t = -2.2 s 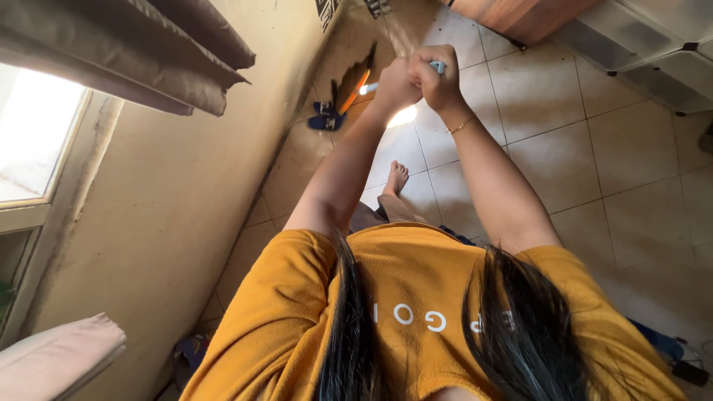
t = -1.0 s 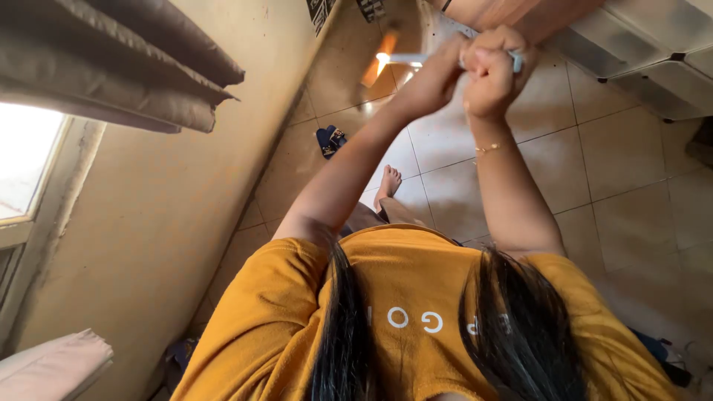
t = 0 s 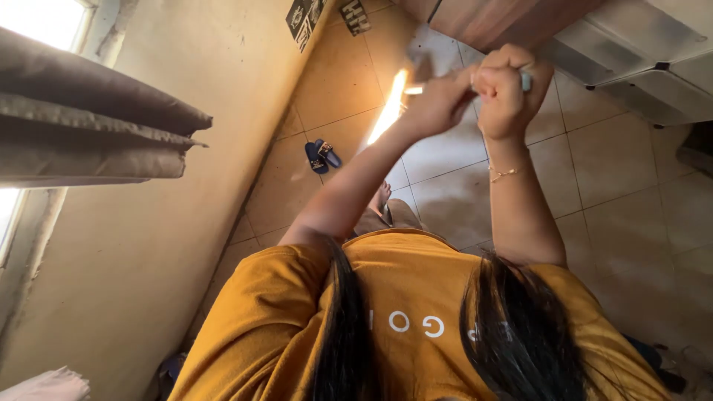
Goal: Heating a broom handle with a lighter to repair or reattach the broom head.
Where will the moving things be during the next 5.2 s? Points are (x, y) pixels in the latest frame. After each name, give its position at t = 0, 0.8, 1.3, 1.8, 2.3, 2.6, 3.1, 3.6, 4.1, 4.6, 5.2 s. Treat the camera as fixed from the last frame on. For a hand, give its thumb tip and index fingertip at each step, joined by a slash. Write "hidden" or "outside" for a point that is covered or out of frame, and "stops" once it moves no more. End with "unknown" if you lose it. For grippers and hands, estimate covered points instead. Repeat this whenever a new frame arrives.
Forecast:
broom with orange head and grey handle: (417, 90) (518, 82) (457, 10) (410, 12) outside outside outside outside outside (513, 34) (512, 49)
left hand: (473, 97)/(481, 78) (512, 102)/(526, 76) (508, 40)/(531, 21) (460, 29)/(469, 8) outside (459, 1)/outside outside (500, 1)/outside (490, 14)/outside (566, 74)/(586, 58) (554, 101)/(574, 91)
right hand: (489, 70)/(488, 87) (529, 56)/(533, 73) (580, 5)/(575, 24) outside/(491, 0) outside outside outside outside outside (608, 31)/(597, 41) (622, 81)/(607, 100)

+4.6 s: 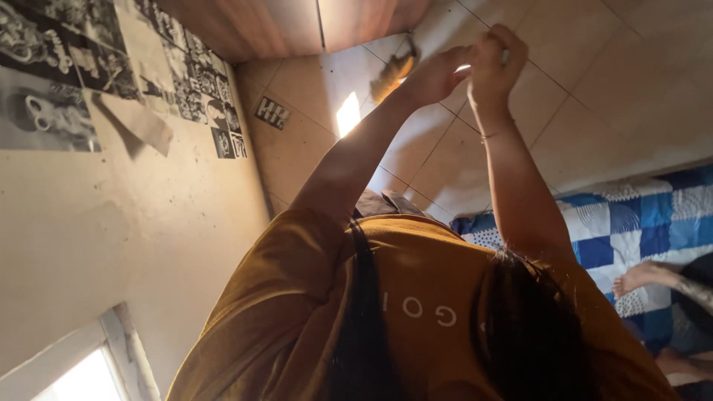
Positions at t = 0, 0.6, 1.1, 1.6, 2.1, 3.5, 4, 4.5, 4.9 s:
broom with orange head and grey handle: (405, 78) (413, 84) (570, 83) (468, 123) (585, 133) (643, 165) (582, 208) (656, 193) (661, 180)
left hand: (473, 75)/(480, 52) (478, 89)/(489, 71) (591, 90)/(611, 69) (546, 124)/(556, 108) (605, 143)/(612, 124) (670, 191)/(698, 174) (654, 222)/(682, 205) (659, 208)/(681, 197) (663, 189)/(685, 174)
right hand: (483, 37)/(480, 49) (525, 59)/(524, 81) (638, 54)/(649, 48) (644, 90)/(637, 110) (657, 112)/(671, 109) outside unknown

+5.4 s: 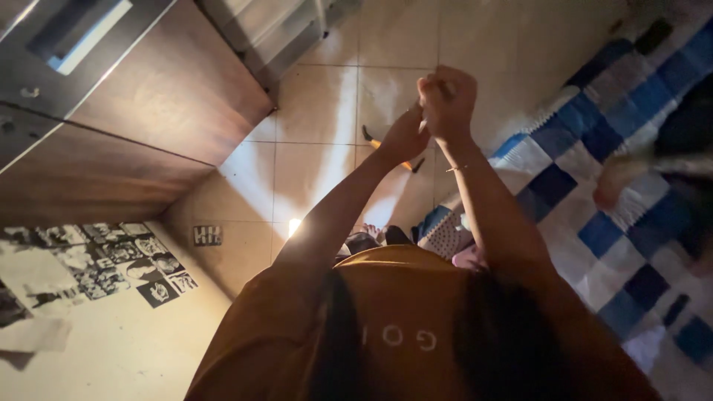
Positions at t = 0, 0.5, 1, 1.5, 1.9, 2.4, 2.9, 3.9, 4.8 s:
broom with orange head and grey handle: (412, 131) (328, 151) (244, 322) outside outside outside outside outside outside
left hand: (432, 123)/(430, 97) (339, 133)/(333, 114) (226, 272)/(192, 271) outside outside outside outside outside outside
right hand: (425, 81)/(426, 92) (286, 108)/(305, 122) (136, 348)/(173, 326) outside outside outside outside outside outside

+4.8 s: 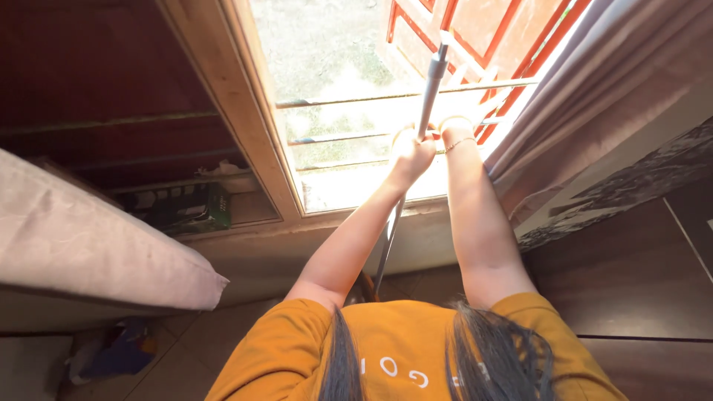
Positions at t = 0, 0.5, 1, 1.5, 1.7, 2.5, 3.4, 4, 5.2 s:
broom with orange head and grey handle: (399, 206) (392, 204) (382, 203) (384, 203) (386, 204) (388, 204) (361, 294) outside outside
red window shutter: (468, 50) (489, 64) (514, 67) (536, 67) (531, 78) (531, 78) hidden hidden hidden
left hand: (428, 135)/(434, 132) (408, 127)/(410, 132) (406, 127)/(405, 129) (406, 128)/(406, 127) (406, 130)/(409, 130) (403, 134)/(406, 136) (369, 215)/(318, 189) (283, 320)/(282, 308) outside
right hand: (434, 91)/(467, 64) (428, 76)/(479, 48) (443, 70)/(480, 54) (443, 80)/(466, 67) (435, 90)/(444, 82) (429, 128)/(434, 134) (340, 219)/(331, 213) (219, 383)/(235, 383) outside

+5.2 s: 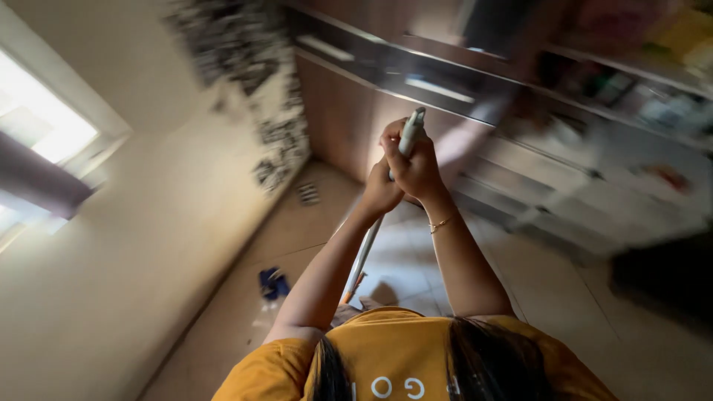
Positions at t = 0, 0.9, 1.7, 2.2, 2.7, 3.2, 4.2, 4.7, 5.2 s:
broom with orange head and grey handle: (370, 234) (527, 148) (580, 109) (581, 113) (574, 111) (559, 113) (382, 257) (236, 320) (133, 289)
yellow comb: hidden (626, 50) (626, 50) (626, 50) (619, 57) (596, 24) (335, 163) (118, 241) (75, 190)
left hand: (413, 170)/(412, 154) (592, 118)/(598, 113) (624, 72)/(619, 56) (613, 74)/(612, 74) (609, 74)/(604, 60) (580, 67)/(563, 46) (354, 194)/(338, 186) (174, 261)/(135, 260) (65, 222)/(32, 219)
right hand: (385, 140)/(388, 143) (611, 94)/(614, 86) (639, 57)/(644, 48) (624, 72)/(631, 57) (627, 69)/(631, 64) (589, 49)/(596, 44) (349, 195)/(352, 158) (159, 273)/(137, 239) (96, 212)/(71, 184)

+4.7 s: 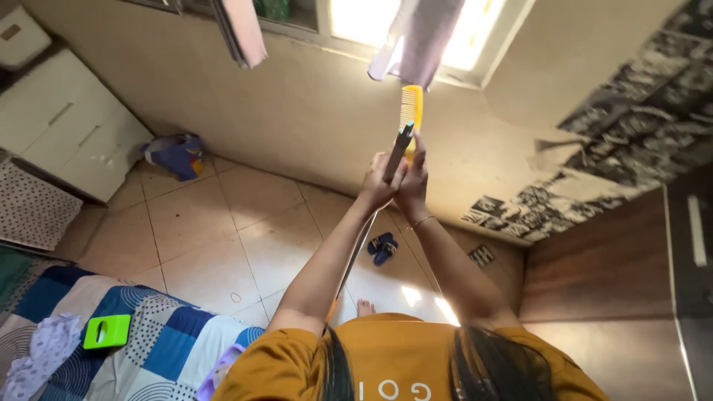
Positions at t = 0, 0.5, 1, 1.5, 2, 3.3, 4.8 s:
broom with orange head and grey handle: (367, 228) (374, 145) (381, 101) (363, 77) (377, 81) (397, 78) (395, 91)
yellow comb: (413, 120) (438, 77) (415, 26) (403, 32) (412, 51) hidden hidden
mauve pleated curtain: (421, 39) (421, 39) (421, 39) (389, 10) (389, 7) outside outside
left hand: (405, 164)/(399, 137) (412, 83)/(410, 64) (411, 43)/(417, 39) (402, 11)/outside (401, 17)/(397, 9) (424, 18)/(418, 9) (425, 60)/(424, 46)
right hand: (395, 157)/(419, 131) (424, 97)/(441, 73) (409, 45)/(419, 31) (402, 36)/(413, 15) (414, 40)/(417, 50) (431, 45)/(439, 40) (410, 18)/(412, 16)

